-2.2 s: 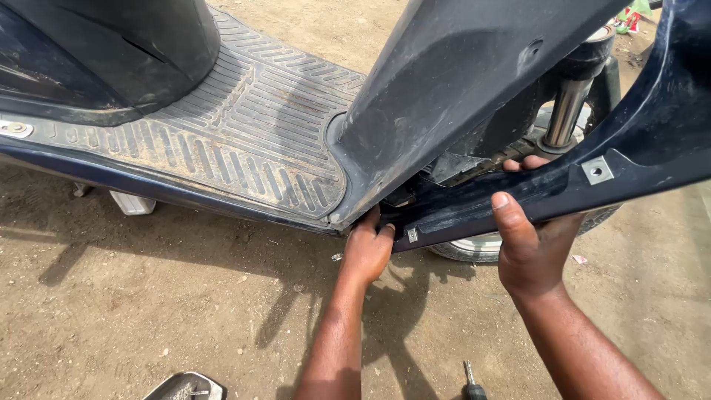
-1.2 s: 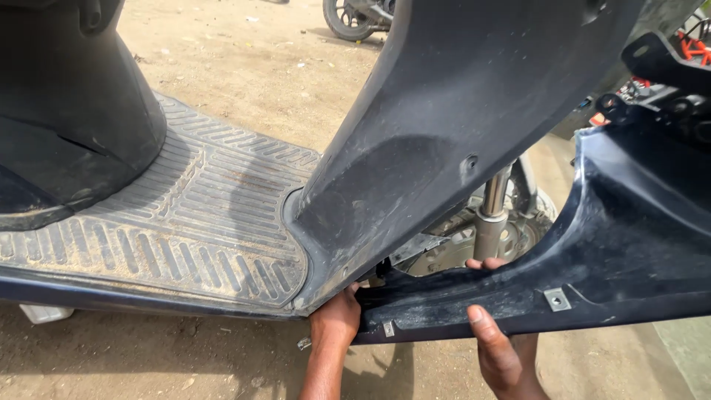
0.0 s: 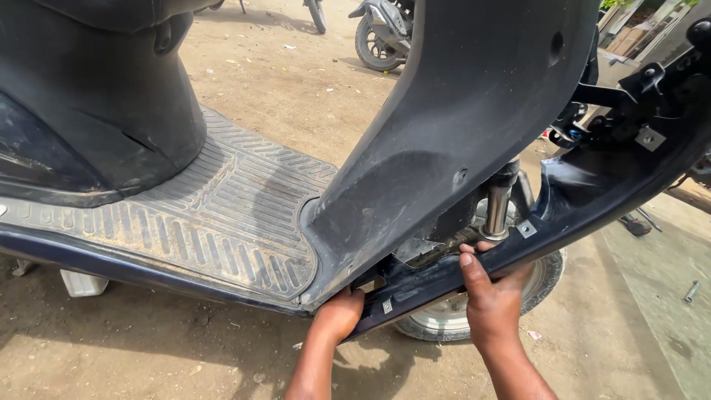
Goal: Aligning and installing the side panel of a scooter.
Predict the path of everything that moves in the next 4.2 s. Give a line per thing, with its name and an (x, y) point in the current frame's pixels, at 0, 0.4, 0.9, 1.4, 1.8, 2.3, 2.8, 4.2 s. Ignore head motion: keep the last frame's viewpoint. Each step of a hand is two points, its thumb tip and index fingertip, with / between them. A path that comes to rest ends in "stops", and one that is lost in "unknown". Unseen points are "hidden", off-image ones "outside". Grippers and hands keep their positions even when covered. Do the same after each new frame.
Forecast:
dark blue scooter side panel: (533, 238) (520, 250) (528, 248) (530, 238) (532, 236) (526, 235) (519, 217) (432, 231)
left hand: (358, 302)/(354, 298) (376, 282)/(364, 270) (396, 279)/(379, 261) (384, 265)/(386, 257) (383, 269)/(386, 263) (381, 262)/(390, 260) (387, 247)/(368, 234) (312, 342)/(318, 305)
right hand: (466, 258)/(500, 243) (469, 268)/(483, 243) (474, 264)/(490, 238) (481, 251)/(491, 233) (460, 258)/(459, 233) (446, 258)/(459, 236) (465, 245)/(539, 245) (491, 229)/(498, 221)

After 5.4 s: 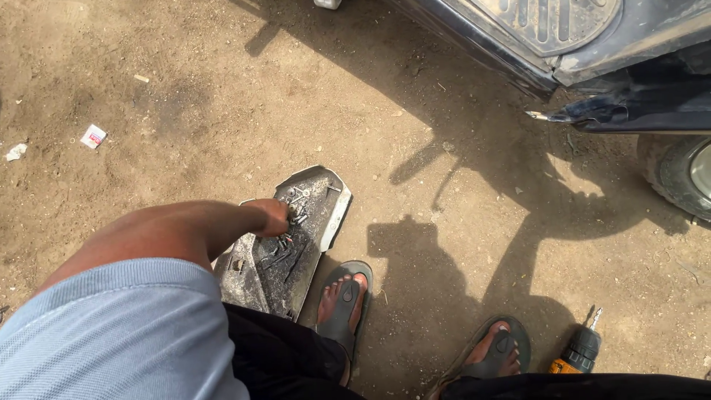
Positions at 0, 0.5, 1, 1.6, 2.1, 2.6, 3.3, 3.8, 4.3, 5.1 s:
dark blue scooter side panel: (661, 100) outside outside hidden hidden outside outside outside outside outside
left hand: (280, 225)/(279, 219) (287, 255)/(283, 235) (273, 258)/(273, 247) (321, 207)/(317, 209) (296, 245)/(289, 235) (290, 276)/(281, 263) outside outside/(698, 82) outside outside/(692, 84)

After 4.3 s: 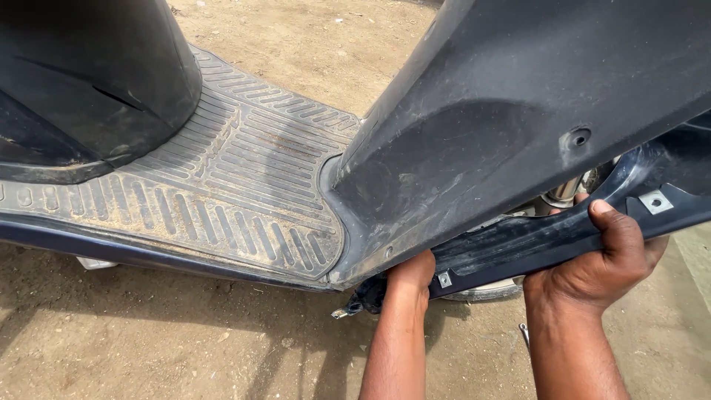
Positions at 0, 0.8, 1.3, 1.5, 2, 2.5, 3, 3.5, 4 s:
left hand: (420, 223)/(409, 205) (419, 217)/(396, 217) (426, 219)/(399, 218) (424, 220)/(398, 219) (424, 217)/(398, 214) (425, 216)/(397, 214) (428, 215)/(397, 209) (417, 225)/(411, 215) (413, 228)/(410, 221)
right hand: (601, 207)/(627, 185) (602, 204)/(642, 179) (606, 206)/(648, 187) (607, 204)/(649, 185) (608, 204)/(649, 185) (609, 204)/(654, 187) (608, 208)/(647, 190) (609, 209)/(658, 190) (605, 212)/(661, 192)

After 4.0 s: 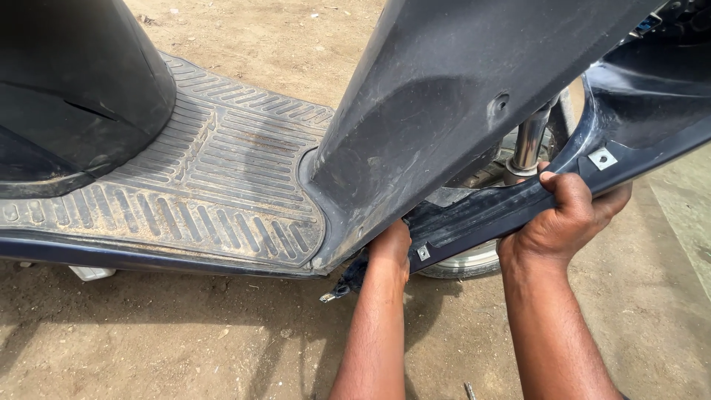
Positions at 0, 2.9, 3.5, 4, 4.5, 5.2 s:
dark blue scooter side panel: (581, 167) (571, 161) (588, 175) (585, 167) (588, 159) (598, 156)
left hand: (393, 214)/(392, 208) (345, 288)/(347, 283) (333, 276)/(333, 272) (336, 277)/(334, 271) (335, 276)/(332, 268) (401, 211)/(390, 205)
right hand: (555, 181)/(609, 158) (545, 169)/(581, 148) (571, 170)/(601, 148) (569, 169)/(598, 142) (568, 160)/(606, 134) (578, 160)/(599, 136)

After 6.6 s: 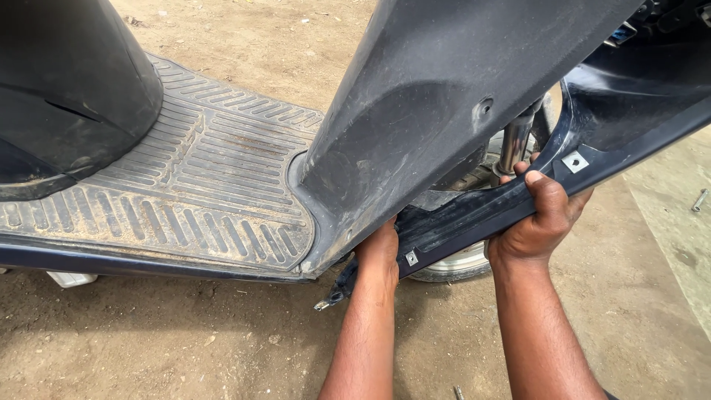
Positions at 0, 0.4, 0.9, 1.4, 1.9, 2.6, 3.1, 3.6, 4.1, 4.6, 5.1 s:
dark blue scooter side panel: (558, 170) (558, 170) (559, 170) (565, 163) (570, 161) (571, 164) (567, 157) (562, 157) (573, 159) (570, 159) (569, 164)
left hand: (390, 206)/(371, 202) (388, 205)/(368, 198) (395, 201)/(368, 198) (384, 224)/(372, 216) (364, 253)/(373, 246) (353, 247)/(348, 237) (360, 244)/(343, 240) (358, 247)/(349, 239) (352, 235)/(347, 238) (346, 233)/(345, 234) (354, 243)/(341, 233)
right hand: (538, 176)/(576, 149) (538, 176)/(576, 147) (540, 175)/(577, 148) (545, 176)/(580, 148) (545, 178)/(587, 151) (545, 180)/(574, 152) (533, 174)/(585, 150) (534, 174)/(562, 152) (540, 175)/(609, 166) (532, 175)/(604, 155) (536, 179)/(592, 149)

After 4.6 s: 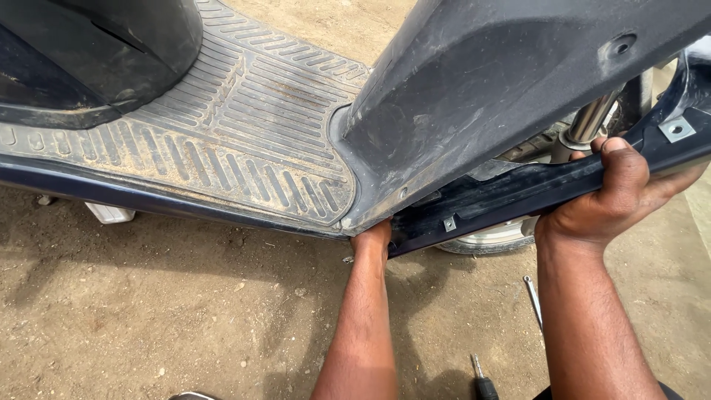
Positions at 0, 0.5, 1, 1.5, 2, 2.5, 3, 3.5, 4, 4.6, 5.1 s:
dark blue scooter side panel: (650, 140) (651, 145) (658, 139) (655, 141) (657, 141) (626, 152) (613, 175) (580, 188) (603, 159) (652, 143) (646, 139)
left hand: (376, 203)/(372, 204) (385, 214)/(371, 203) (379, 219)/(386, 216) (380, 211)/(394, 211) (383, 193)/(393, 188) (379, 205)/(393, 208) (381, 205)/(391, 217) (382, 202)/(391, 212) (380, 216)/(383, 227) (411, 245)/(407, 219) (386, 258)/(383, 252)
right hand: (614, 151)/(703, 136) (620, 157)/(690, 128) (623, 155)/(677, 123) (623, 154)/(686, 126) (617, 157)/outside (497, 188)/(595, 176) (468, 234)/(549, 191) (474, 236)/(553, 192) (483, 230)/(571, 176) (488, 228)/(575, 169) (466, 218)/(578, 169)

